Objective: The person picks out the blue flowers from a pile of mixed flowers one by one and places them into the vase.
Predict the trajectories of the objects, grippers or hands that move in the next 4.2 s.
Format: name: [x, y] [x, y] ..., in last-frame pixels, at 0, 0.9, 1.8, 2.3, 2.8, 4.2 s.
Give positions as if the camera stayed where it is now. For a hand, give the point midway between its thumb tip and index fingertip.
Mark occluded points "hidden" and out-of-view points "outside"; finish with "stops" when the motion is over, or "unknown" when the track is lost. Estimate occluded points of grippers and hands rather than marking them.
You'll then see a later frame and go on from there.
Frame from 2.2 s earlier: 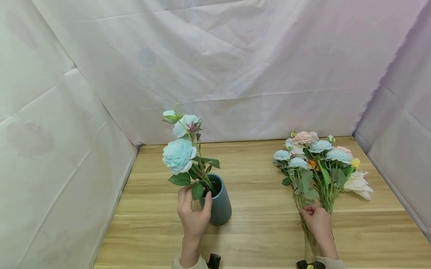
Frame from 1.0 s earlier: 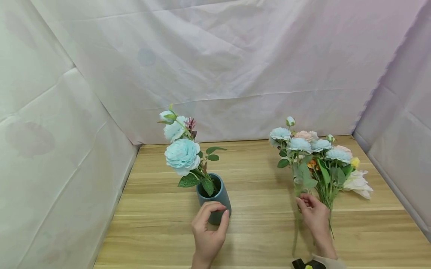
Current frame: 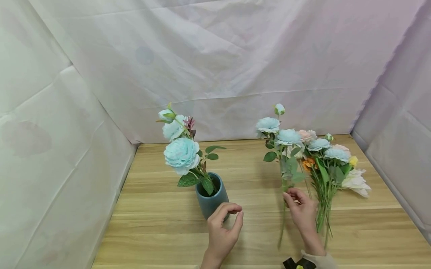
light blue rose stem with two blooms and a bud: [284, 155] [270, 152] [261, 153] [265, 152] [258, 153] [252, 155]
left hand: [242, 213] [247, 213] [251, 213] stops
right hand: [286, 194] [273, 196] [266, 197] [265, 198] [259, 199] [253, 203]

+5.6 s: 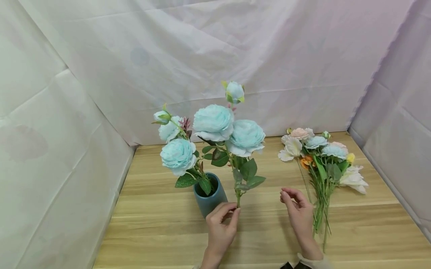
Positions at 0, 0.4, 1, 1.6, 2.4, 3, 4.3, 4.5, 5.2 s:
light blue rose stem with two blooms and a bud: [231, 150] [228, 150] [221, 147] [208, 141] [185, 129] [163, 117] [142, 100] [148, 103] [151, 116]
left hand: [241, 210] [239, 209] [236, 207] [231, 205] [217, 198] [206, 186] [199, 167] [199, 168] [198, 175]
right hand: [285, 193] [299, 191] [307, 193] [312, 193] [315, 194] [317, 195] [321, 196] stops

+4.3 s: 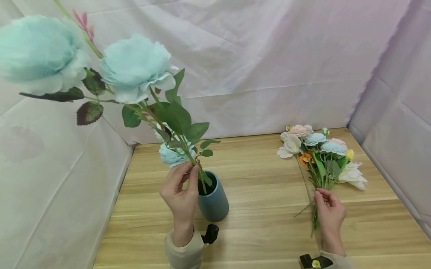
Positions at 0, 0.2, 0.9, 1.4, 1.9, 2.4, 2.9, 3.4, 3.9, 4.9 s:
light blue rose stem with two blooms and a bud: [138, 99] [144, 101] [148, 114] [156, 123] [154, 126] [162, 134] [161, 139] [157, 148] [158, 150] [175, 169]
left hand: [196, 166] [197, 166] [195, 173] [195, 177] [195, 178] [198, 182] [199, 184] [201, 187] [200, 185] [208, 188]
right hand: [320, 193] [319, 193] [321, 192] [322, 192] [322, 191] [326, 192] [331, 193] [331, 196] stops

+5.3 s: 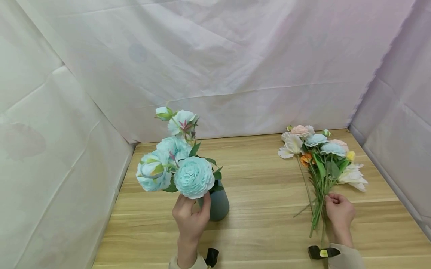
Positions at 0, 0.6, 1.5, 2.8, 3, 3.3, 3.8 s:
light blue rose stem with two blooms and a bud: [328, 161] [332, 157] [331, 150] [304, 144] [300, 144] [297, 143] [293, 142]
left hand: [205, 192] [205, 195] [213, 200] [220, 203] [222, 203] [223, 203] [226, 204]
right hand: [331, 198] [335, 194] [333, 190] [308, 187] [304, 187] [301, 186] [297, 186]

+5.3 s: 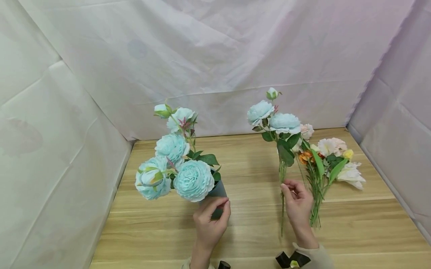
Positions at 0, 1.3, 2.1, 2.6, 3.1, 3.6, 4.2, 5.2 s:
light blue rose stem with two blooms and a bud: [278, 140] [266, 140] [260, 141] [257, 142] [255, 143] [254, 146] stops
left hand: [228, 203] [230, 203] [234, 204] [238, 204] [250, 207] stops
right hand: [284, 184] [273, 186] [266, 188] [261, 190] [257, 192] [254, 194] stops

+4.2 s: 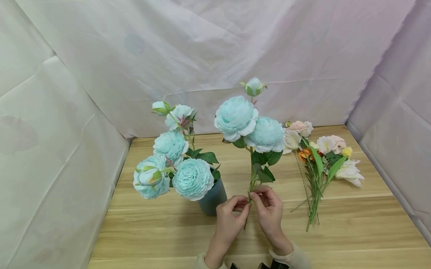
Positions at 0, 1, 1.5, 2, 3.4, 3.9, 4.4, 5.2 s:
light blue rose stem with two blooms and a bud: [253, 147] [254, 147] [247, 147] [241, 146] [205, 120] [188, 106] [172, 93] [148, 87]
left hand: [251, 205] [250, 206] [246, 205] [242, 203] [230, 189] [221, 179] [214, 170] [210, 163]
right hand: [252, 194] [252, 195] [250, 194] [250, 190] [234, 192] [230, 194] [225, 193] [219, 188]

